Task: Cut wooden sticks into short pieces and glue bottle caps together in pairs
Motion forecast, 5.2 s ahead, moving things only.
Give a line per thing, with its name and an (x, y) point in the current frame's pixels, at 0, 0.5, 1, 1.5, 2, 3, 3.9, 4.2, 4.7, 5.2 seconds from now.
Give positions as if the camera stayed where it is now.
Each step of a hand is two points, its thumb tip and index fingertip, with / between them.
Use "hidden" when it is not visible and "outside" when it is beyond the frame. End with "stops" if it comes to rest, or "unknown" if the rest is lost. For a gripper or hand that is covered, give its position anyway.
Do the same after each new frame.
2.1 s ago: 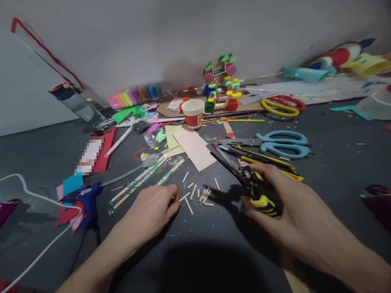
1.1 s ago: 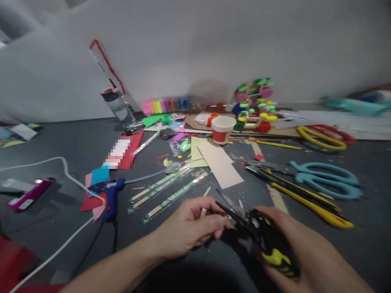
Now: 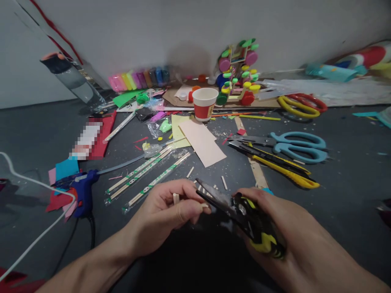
black and yellow snips: (246, 216) (242, 220) (243, 222) (250, 214) (250, 214) (240, 221) (242, 218) (243, 219) (243, 220) (263, 194)
bunch of short wooden stick pieces: (178, 199) (177, 199) (176, 198) (177, 200) (170, 189) (179, 198) (178, 199) (176, 199) (179, 201) (172, 192)
left hand: (205, 203)/(202, 210) (207, 204)/(197, 214) (204, 199)/(194, 207) (208, 203)/(205, 210) (196, 186)/(188, 191) (204, 200)/(197, 212) (203, 198)/(194, 207) (202, 200)/(193, 205) (205, 203)/(190, 207) (186, 171)/(178, 190)
right hand: (248, 227)/(233, 203) (253, 230)/(235, 210) (247, 231)/(231, 208) (249, 224)/(239, 207) (246, 219)/(236, 199) (249, 226)/(233, 210) (247, 226)/(233, 210) (245, 231)/(233, 212) (253, 229)/(237, 211) (249, 200)/(246, 183)

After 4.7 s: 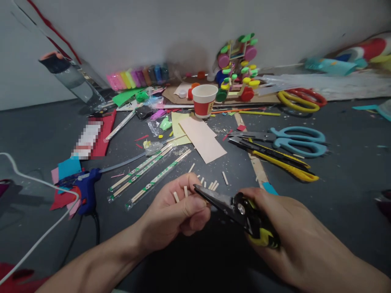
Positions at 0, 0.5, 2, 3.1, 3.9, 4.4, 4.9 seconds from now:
black and yellow snips: (244, 213) (263, 187) (239, 204) (242, 217) (244, 211) stops
bunch of short wooden stick pieces: (182, 195) (174, 187) (184, 186) (185, 189) (184, 193) (181, 189) (181, 191)
left hand: (207, 196)/(193, 201) (187, 167)/(180, 185) (205, 192)/(201, 194) (215, 198)/(202, 202) (219, 206)/(216, 205) (209, 196)/(201, 199) (208, 195)/(204, 202)
right hand: (254, 222)/(238, 204) (250, 194)/(247, 177) (241, 211)/(231, 196) (252, 228)/(234, 210) (247, 218)/(237, 204) (245, 219)/(235, 201) (248, 220)/(237, 204)

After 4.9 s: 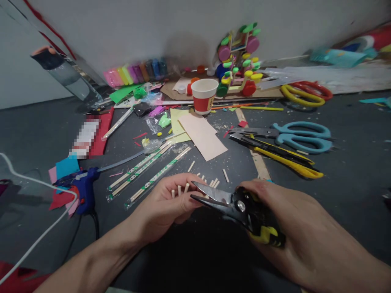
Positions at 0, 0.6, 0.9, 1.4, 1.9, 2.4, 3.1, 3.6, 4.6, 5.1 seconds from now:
black and yellow snips: (244, 211) (247, 210) (247, 214) (249, 213) (253, 210) (253, 200) (245, 204) (244, 211) stops
bunch of short wooden stick pieces: (180, 190) (177, 187) (178, 187) (176, 187) (177, 188) (181, 188) (170, 181) (175, 185) stops
left hand: (208, 195)/(204, 201) (207, 197)/(197, 193) (208, 197)/(195, 196) (206, 196)/(195, 195) (208, 195)/(201, 194) (208, 188)/(213, 190) (200, 180)/(190, 182) (202, 187)/(194, 190) (204, 190)/(195, 190) (207, 195)/(198, 189)
right hand: (250, 219)/(239, 203) (251, 219)/(239, 203) (255, 223)/(237, 206) (250, 222)/(241, 210) (255, 218)/(243, 203) (249, 210)/(241, 193) (248, 211)/(237, 195) (248, 216)/(236, 197) (246, 218)/(239, 204) (251, 218)/(239, 203)

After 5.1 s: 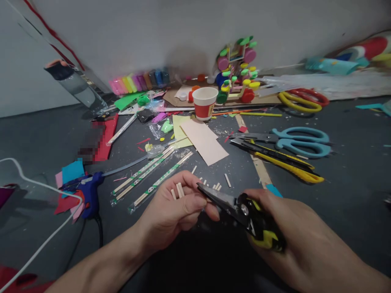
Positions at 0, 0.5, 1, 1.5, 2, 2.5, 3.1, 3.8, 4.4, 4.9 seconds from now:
black and yellow snips: (247, 215) (248, 217) (269, 193) (268, 190) (259, 195) (244, 208) (244, 216) (245, 217) (247, 216) (257, 213)
bunch of short wooden stick pieces: (179, 191) (175, 191) (179, 195) (190, 190) (191, 192) (179, 191) (183, 198) (181, 196) stops
left hand: (210, 198)/(201, 193) (207, 197)/(197, 190) (194, 177)/(194, 176) (212, 190)/(206, 188) (201, 195)/(198, 200) (212, 195)/(209, 197) (215, 205)/(209, 211) (209, 199)/(201, 199) (207, 195)/(201, 197) (208, 197)/(204, 199)
right hand: (253, 222)/(241, 207) (252, 225)/(240, 213) (255, 202)/(253, 182) (256, 199)/(253, 180) (253, 204)/(248, 184) (249, 217)/(236, 201) (256, 224)/(239, 209) (256, 229)/(239, 211) (252, 227)/(240, 214) (254, 218)/(245, 205)

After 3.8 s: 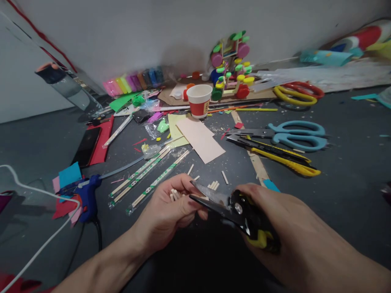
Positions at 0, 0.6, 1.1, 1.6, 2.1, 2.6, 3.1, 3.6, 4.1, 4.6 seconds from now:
black and yellow snips: (241, 213) (244, 213) (253, 208) (242, 205) (246, 205) (243, 213) (246, 219) (249, 213) stops
bunch of short wooden stick pieces: (176, 195) (174, 195) (173, 197) (165, 188) (170, 201) (167, 206) (165, 212) (166, 211) (168, 212) (168, 209)
left hand: (204, 198)/(195, 198) (201, 193)/(196, 196) (202, 196)/(199, 198) (195, 187)/(186, 185) (198, 188)/(202, 193) (197, 195)/(207, 203) (198, 201)/(207, 207) (203, 201)/(204, 209) (204, 198)/(204, 209) (201, 194)/(204, 205)
right hand: (253, 225)/(235, 208) (249, 223)/(237, 210) (251, 214)/(242, 201) (245, 211)/(236, 197) (246, 212)/(238, 198) (249, 222)/(234, 206) (252, 231)/(239, 218) (251, 222)/(238, 205) (252, 224)/(237, 212) (251, 223)/(239, 211)

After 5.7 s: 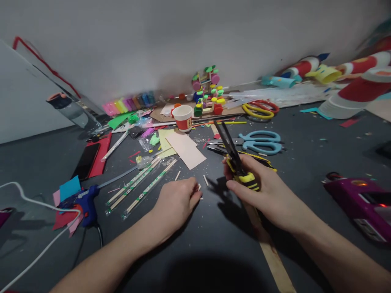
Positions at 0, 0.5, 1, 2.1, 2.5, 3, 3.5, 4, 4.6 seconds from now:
black and yellow snips: (236, 163) (236, 165) (228, 181) (218, 200) (225, 196) (220, 203) (223, 200) (221, 203) (226, 187)
bunch of short wooden stick pieces: (197, 189) (195, 189) (177, 189) (163, 188) (162, 188) (162, 189) (161, 189) (161, 190) (158, 184)
left hand: (199, 192)/(196, 196) (196, 190)/(193, 194) (194, 192)/(188, 197) (185, 190)/(184, 193) (185, 186)/(185, 191) (185, 186)/(183, 190) (183, 184)/(185, 194) (185, 185)/(184, 200) (177, 175)/(181, 178)
right hand: (225, 177)/(228, 172) (224, 179)/(225, 170) (221, 193)/(216, 175) (223, 207)/(215, 199) (219, 202)/(216, 195) (223, 214)/(217, 204) (221, 209)/(221, 205) (222, 207)/(225, 210) (222, 195)/(220, 188)

